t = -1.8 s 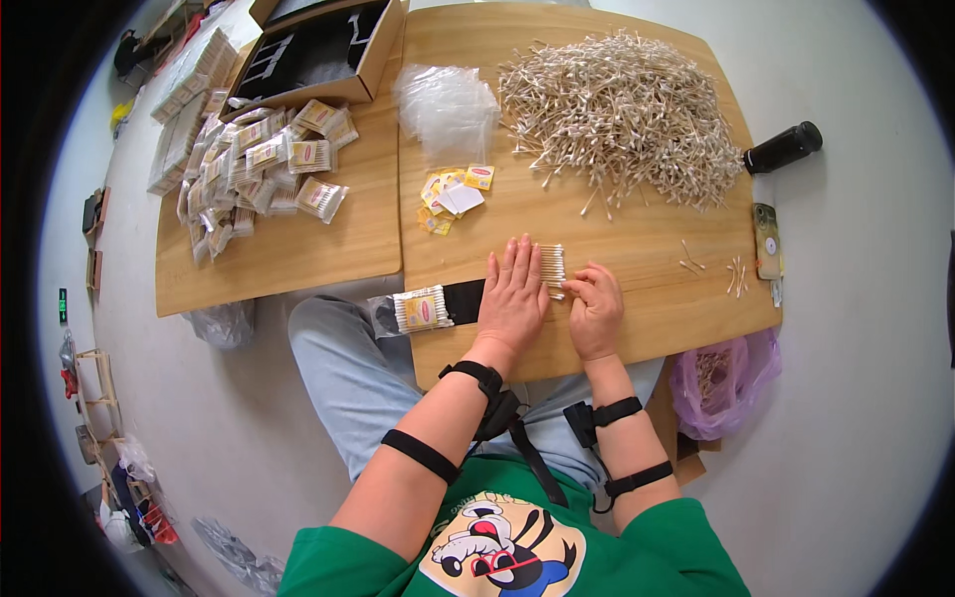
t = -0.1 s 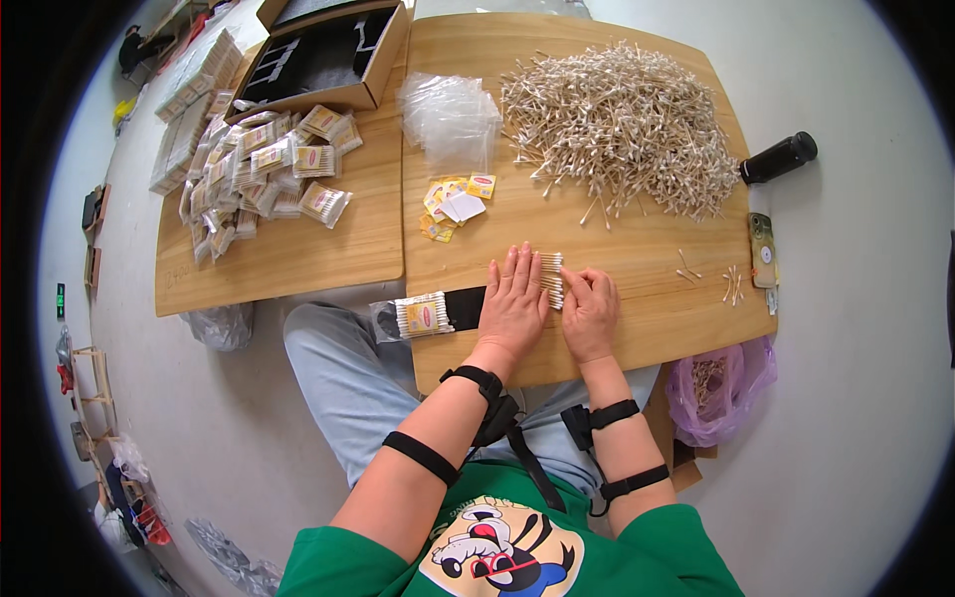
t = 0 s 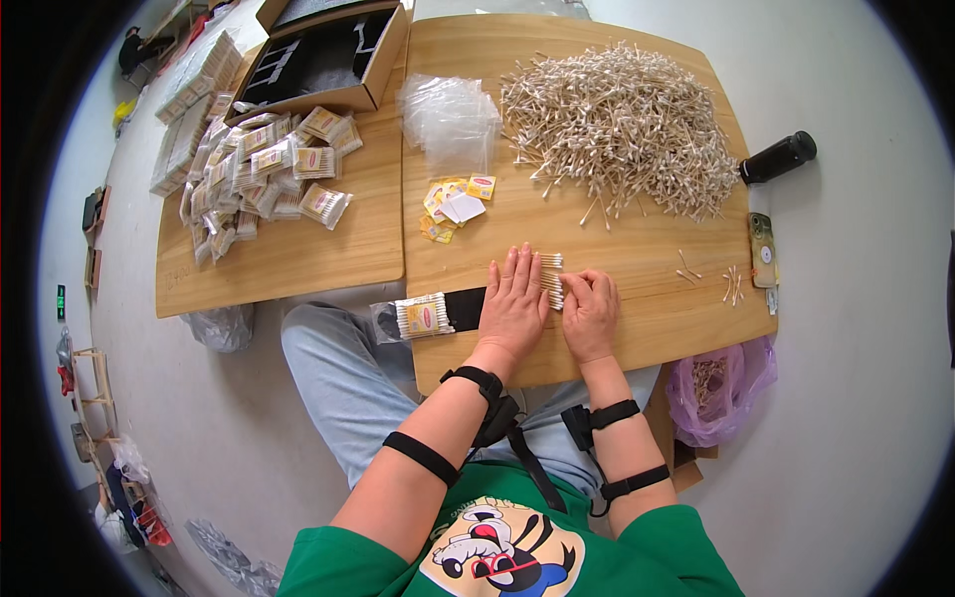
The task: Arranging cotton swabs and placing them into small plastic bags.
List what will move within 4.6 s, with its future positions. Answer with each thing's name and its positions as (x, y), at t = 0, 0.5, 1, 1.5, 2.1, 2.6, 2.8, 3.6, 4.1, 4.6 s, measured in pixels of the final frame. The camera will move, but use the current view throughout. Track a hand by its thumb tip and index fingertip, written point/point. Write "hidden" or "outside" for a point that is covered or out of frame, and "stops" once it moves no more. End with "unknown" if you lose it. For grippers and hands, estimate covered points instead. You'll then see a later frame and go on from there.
clear swab bag with yellow label: (413, 318) (413, 318) (413, 318) (413, 318) (423, 312) (424, 308) (423, 312) (427, 310) (406, 313) (377, 335)
row of cotton swabs: (546, 281) (547, 281) (542, 293) (543, 295) (495, 300) (452, 307) (455, 306) (435, 308) hidden hidden
small bunch of cotton swabs: hidden (553, 258) (566, 225) (574, 225) stops
right hand: (572, 290)/(565, 274) (572, 279)/(566, 266) (587, 257)/(580, 243) (553, 300)/(559, 262) (520, 311)/(515, 273) (460, 321)/(454, 281) (463, 323)/(465, 277) (428, 346)/(443, 285) (412, 349)/(414, 291) (393, 360)/(380, 306)

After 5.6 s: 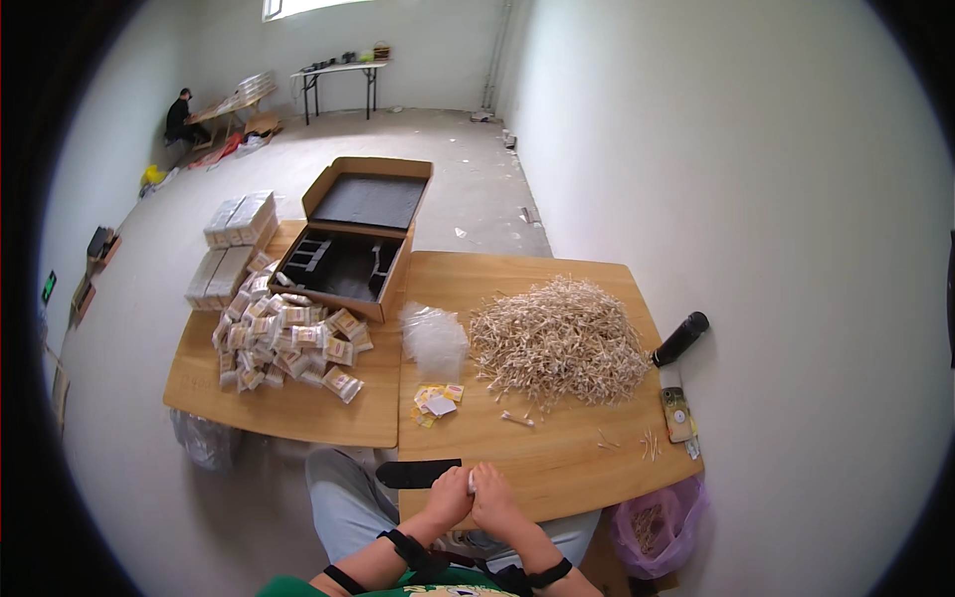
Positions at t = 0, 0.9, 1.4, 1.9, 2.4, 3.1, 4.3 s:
clear swab bag with yellow label: (472, 482) (469, 502) (474, 508) (478, 509) (474, 497) (472, 472) (448, 488)
left hand: (473, 487)/(469, 477) (487, 511)/(493, 499) (487, 519)/(495, 511) (489, 526)/(496, 519) (483, 509)/(485, 505) (469, 463)/(473, 460) (438, 465)/(451, 472)
right hand: (475, 498)/(475, 469) (462, 506)/(462, 501) (467, 507)/(469, 503) (484, 512)/(489, 508) (487, 498)/(491, 497) (475, 462)/(478, 467) (461, 480)/(461, 480)

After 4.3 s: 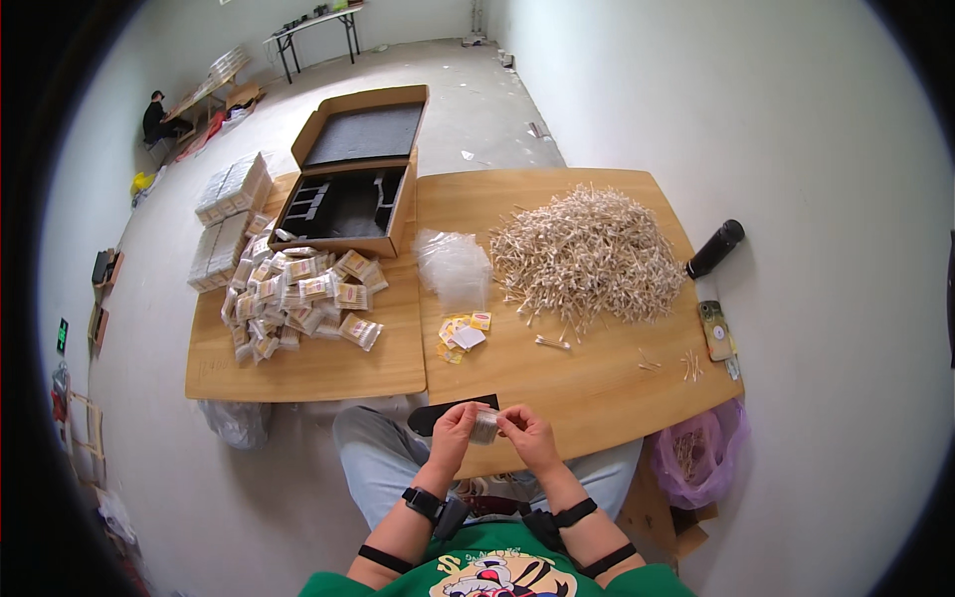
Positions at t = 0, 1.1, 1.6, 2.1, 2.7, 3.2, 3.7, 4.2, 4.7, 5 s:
clear swab bag with yellow label: (485, 427) (490, 431) (491, 430) (504, 427) (507, 431) (485, 419) (362, 296) hidden hidden hidden
empty clear plastic bag: hidden hidden hidden hidden hidden hidden hidden (451, 286) (448, 295) (490, 399)
left hand: (472, 403)/(487, 409) (487, 414)/(483, 421) (489, 415)/(486, 422) (502, 426)/(497, 423) (501, 433)/(490, 428) (467, 408)/(465, 411) (374, 314)/(366, 305) (482, 318)/(469, 298) (453, 327)/(442, 300) (489, 421)/(481, 387)
right hand: (498, 417)/(498, 416) (501, 422)/(505, 419) (500, 421)/(508, 418) (509, 423)/(515, 420) (516, 431)/(525, 426) (545, 414)/(558, 416) (559, 393)/(565, 392) (554, 389)/(557, 388) (551, 390)/(555, 389) (513, 396)/(517, 389)

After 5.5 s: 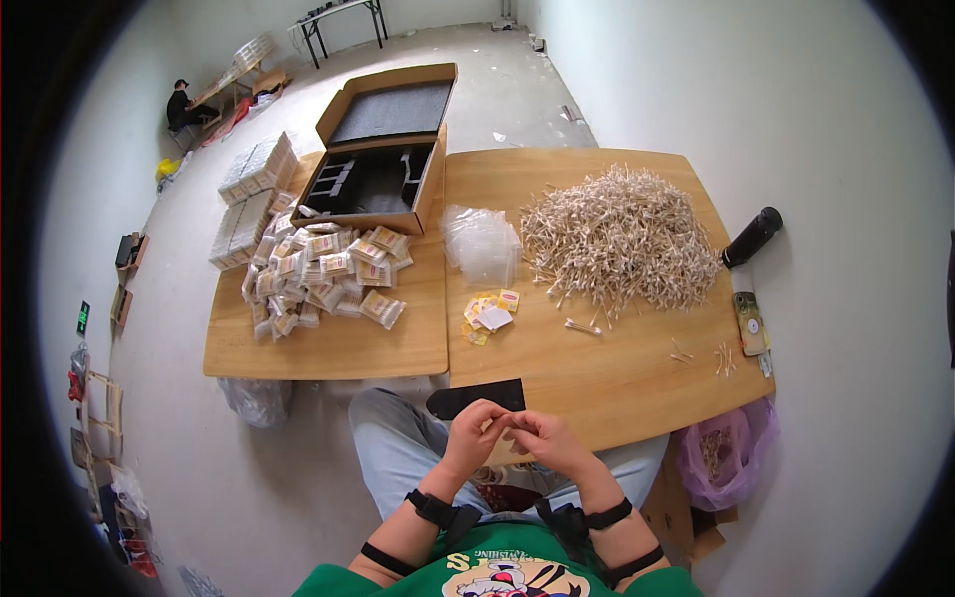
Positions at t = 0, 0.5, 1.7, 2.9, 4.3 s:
empty clear plastic bag: (507, 442) (513, 465) (495, 463) (437, 397) (447, 411)
left hand: (510, 419)/(506, 413) (514, 427)/(514, 425) (502, 477)/(500, 447) (474, 401)/(489, 368) (515, 431)/(510, 396)
right hand: (514, 429)/(508, 428) (522, 438)/(525, 445) (514, 471)/(488, 461) (585, 388)/(582, 375) (592, 407)/(586, 389)

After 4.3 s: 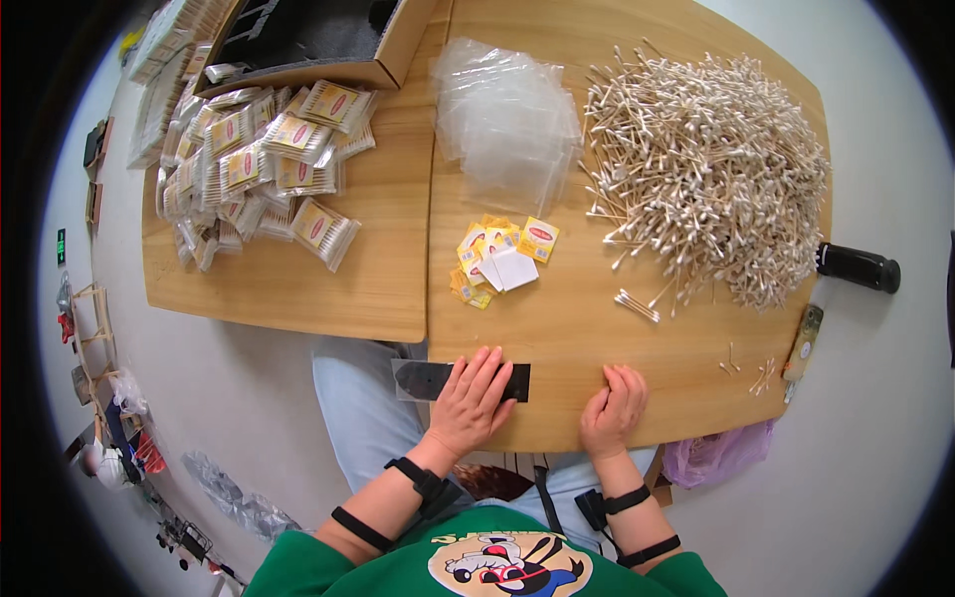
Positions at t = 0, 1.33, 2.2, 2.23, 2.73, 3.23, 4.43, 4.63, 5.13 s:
small bunch of cotton swabs: (637, 306) (637, 306) (637, 306) (637, 306) (637, 306) (637, 306) (603, 340) (598, 346) (596, 355)
wooden cotton swab: hidden hidden hidden hidden hidden hidden (657, 285) (656, 287) (608, 332)
left hand: (507, 402)/(509, 364) (495, 380)/(494, 346) (508, 356)/(499, 324) (510, 358)/(498, 325) (536, 348)/(513, 315) (551, 369)/(540, 342) (579, 349)/(592, 316) (578, 358)/(590, 326) (565, 353)/(582, 329)
right hand: (607, 391)/(608, 370) (602, 375)/(606, 360) (577, 348)/(598, 324) (575, 349)/(596, 324) (586, 341)/(603, 313) (603, 354)/(620, 330) (586, 366)/(607, 322) (635, 319)/(656, 282) (623, 348)/(629, 332)

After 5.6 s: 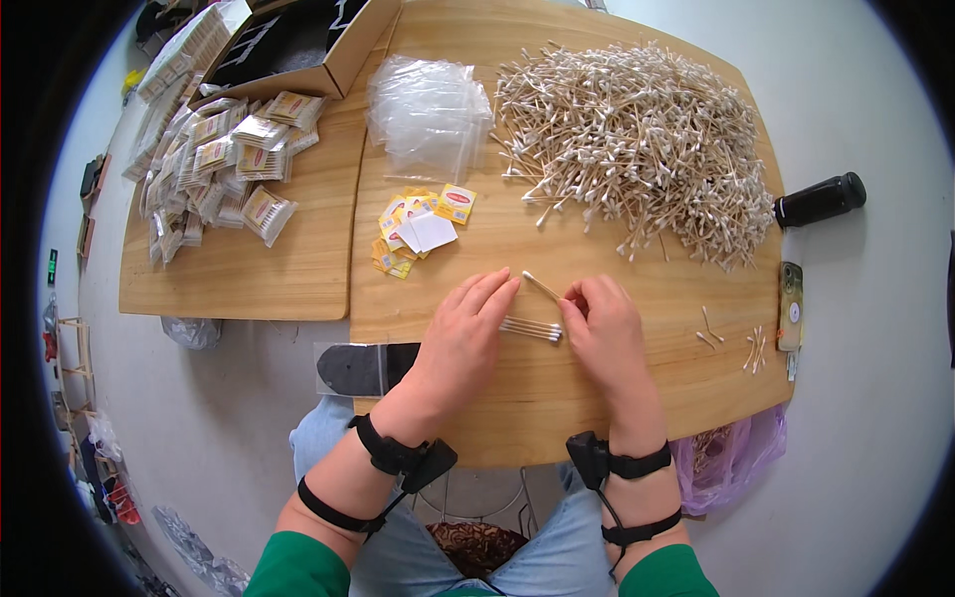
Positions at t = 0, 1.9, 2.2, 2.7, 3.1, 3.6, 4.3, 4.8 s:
few loose cotton swabs: hidden (542, 274) (538, 278) (540, 298) (532, 306) (532, 323) hidden hidden
wooden cotton swab: hidden (557, 255) (557, 255) (557, 255) (579, 273) (545, 317) hidden hidden
wooden cotton swab: hidden (603, 251) (603, 251) (603, 251) (603, 251) (602, 260) (554, 310) hidden
left hand: (489, 320)/(513, 281) (516, 341)/(512, 332) (513, 338)/(511, 330) (520, 325)/(528, 279) (518, 335)/(519, 294) (521, 341)/(525, 300) (532, 347)/(541, 291) (528, 351)/(525, 312)
right hand: (565, 303)/(574, 302) (578, 303)/(585, 273) (568, 296)/(579, 273) (559, 300)/(553, 285) (581, 291)/(586, 279) (580, 289)/(584, 272) (602, 266)/(610, 240) (571, 297)/(573, 281)

